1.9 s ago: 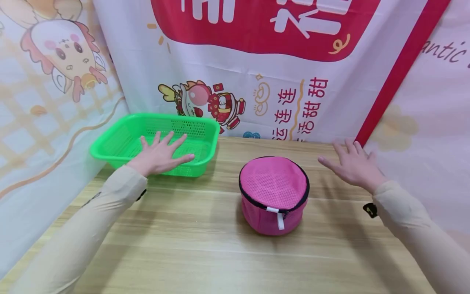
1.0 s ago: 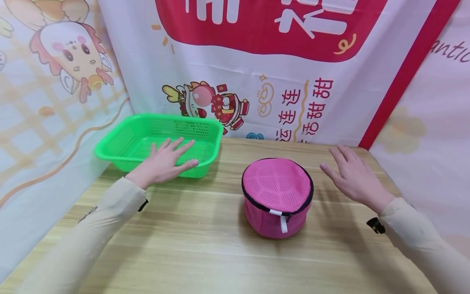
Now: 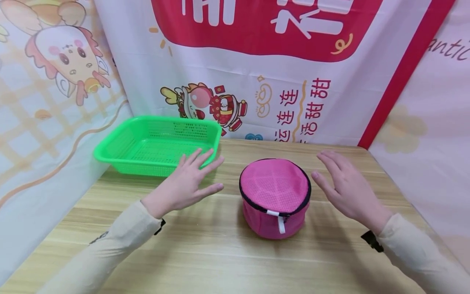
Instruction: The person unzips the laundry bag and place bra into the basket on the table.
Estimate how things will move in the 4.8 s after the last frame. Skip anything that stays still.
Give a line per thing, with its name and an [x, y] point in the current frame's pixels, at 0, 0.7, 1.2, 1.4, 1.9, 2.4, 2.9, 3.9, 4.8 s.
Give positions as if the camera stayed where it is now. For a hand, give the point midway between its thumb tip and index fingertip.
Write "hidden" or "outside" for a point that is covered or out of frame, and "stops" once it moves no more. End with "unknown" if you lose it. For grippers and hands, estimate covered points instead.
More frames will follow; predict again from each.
left hand: [220, 172] [240, 188] [256, 193] [260, 195] [266, 203] [273, 217] [271, 216] [266, 212] [272, 218]
right hand: [311, 165] [306, 173] [310, 176] [307, 180] [303, 194] [295, 217] [282, 228] [285, 223] [281, 225]

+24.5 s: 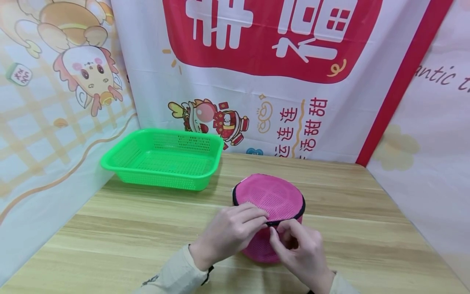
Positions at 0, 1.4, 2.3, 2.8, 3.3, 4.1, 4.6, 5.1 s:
right hand: [272, 233] [281, 228] [275, 229] [277, 229] [280, 226] [274, 229] [276, 231] [279, 230]

